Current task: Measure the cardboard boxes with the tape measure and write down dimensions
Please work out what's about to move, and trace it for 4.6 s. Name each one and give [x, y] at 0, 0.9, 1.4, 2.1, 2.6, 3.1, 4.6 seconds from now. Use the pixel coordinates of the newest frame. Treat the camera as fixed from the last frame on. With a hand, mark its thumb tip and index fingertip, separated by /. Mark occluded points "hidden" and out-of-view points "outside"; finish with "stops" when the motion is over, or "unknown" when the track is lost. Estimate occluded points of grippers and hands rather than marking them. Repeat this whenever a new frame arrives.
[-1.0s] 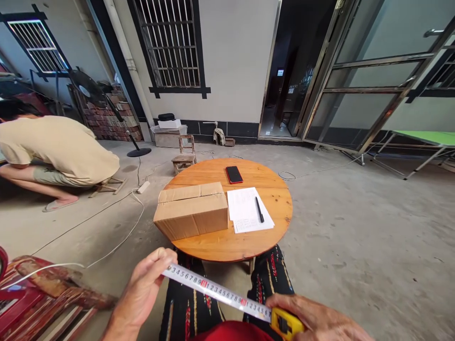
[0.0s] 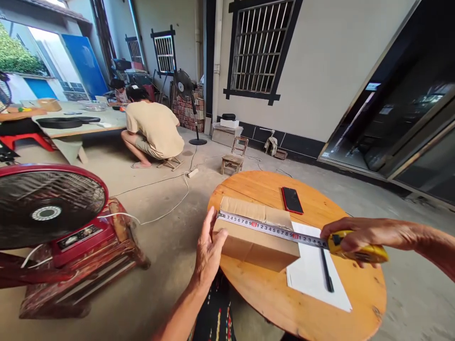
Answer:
brown cardboard box: [256, 237] [256, 230] [254, 231] [255, 228] [255, 240] [258, 235] [253, 216]
yellow tape measure: [355, 246] outside outside [325, 279] [304, 238] [293, 337] outside
left hand: [222, 228]/[211, 209] [231, 237]/[226, 222] [235, 236]/[231, 223] [233, 245]/[219, 223] [230, 242]/[221, 217] [234, 241]/[229, 221] [205, 247]/[204, 224]
right hand: [340, 238]/[321, 236] [346, 313]/[316, 313] outside [336, 271]/[322, 257] [317, 225]/[306, 224] [296, 298]/[274, 311] outside

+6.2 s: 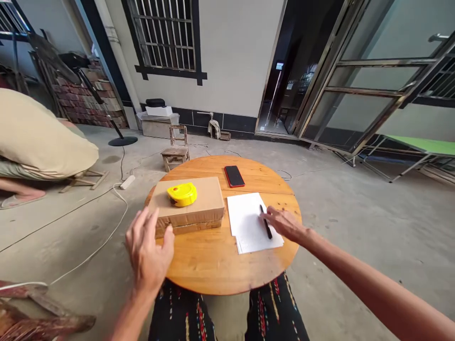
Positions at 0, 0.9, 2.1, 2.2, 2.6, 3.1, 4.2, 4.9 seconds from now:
black pen: [266, 222] [293, 208] [268, 205] stops
left hand: [174, 226]/[167, 210] [260, 243]/[262, 232] [252, 231]/[257, 231] [252, 231]/[257, 231] [253, 231]/[257, 231] [253, 229]/[257, 229] stops
right hand: [271, 217]/[265, 220] [279, 208]/[276, 213] [258, 210]/[257, 214] stops

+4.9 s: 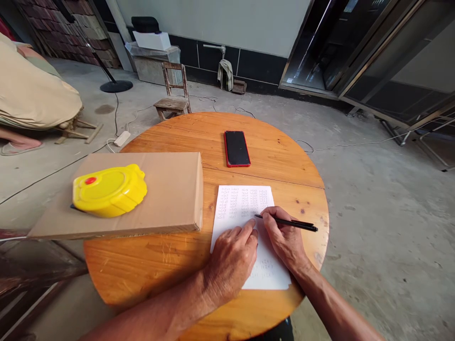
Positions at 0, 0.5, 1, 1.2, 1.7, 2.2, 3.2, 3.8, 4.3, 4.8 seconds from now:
black pen: [287, 223] [286, 222] [285, 222] [286, 222] [287, 222] [288, 223] [289, 222] [302, 222] [268, 225] [238, 251]
left hand: [250, 242]/[258, 237] [250, 242]/[258, 238] [250, 242]/[257, 239] [250, 242]/[258, 237] [251, 242]/[259, 235] [251, 242]/[259, 234] [251, 241]/[260, 234] [250, 243]/[259, 235] [253, 249]/[258, 240] [126, 317]/[145, 305]
right hand: [267, 214]/[263, 219] [265, 214]/[262, 219] [265, 215]/[261, 220] [266, 215]/[262, 221] [268, 214]/[264, 220] [268, 214]/[264, 220] [269, 214]/[266, 219] [280, 207]/[275, 210] [269, 218]/[258, 206] [219, 215]/[210, 200]

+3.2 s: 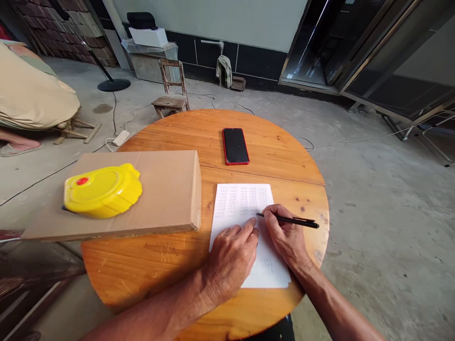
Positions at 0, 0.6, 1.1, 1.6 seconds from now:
black pen: [288, 220] [301, 220] [267, 223] [235, 251]
left hand: [250, 240]/[259, 232] [249, 242]/[258, 234] [252, 248]/[257, 239] [120, 319]/[140, 308]
right hand: [268, 212]/[265, 218] [279, 205]/[274, 208] [269, 216]/[257, 204] [215, 215]/[206, 200]

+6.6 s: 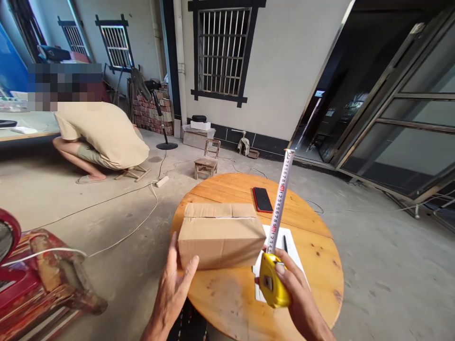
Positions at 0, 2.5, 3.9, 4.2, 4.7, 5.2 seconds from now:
brown cardboard box: [219, 235] [214, 214] stops
yellow tape measure: [274, 280] [214, 207] [218, 205] stops
black pen: [285, 244] [285, 244] [316, 260] [314, 262] stops
right hand: [278, 259]/[269, 250] [212, 217]/[215, 204] [304, 249]/[298, 252] [299, 249]/[293, 252] stops

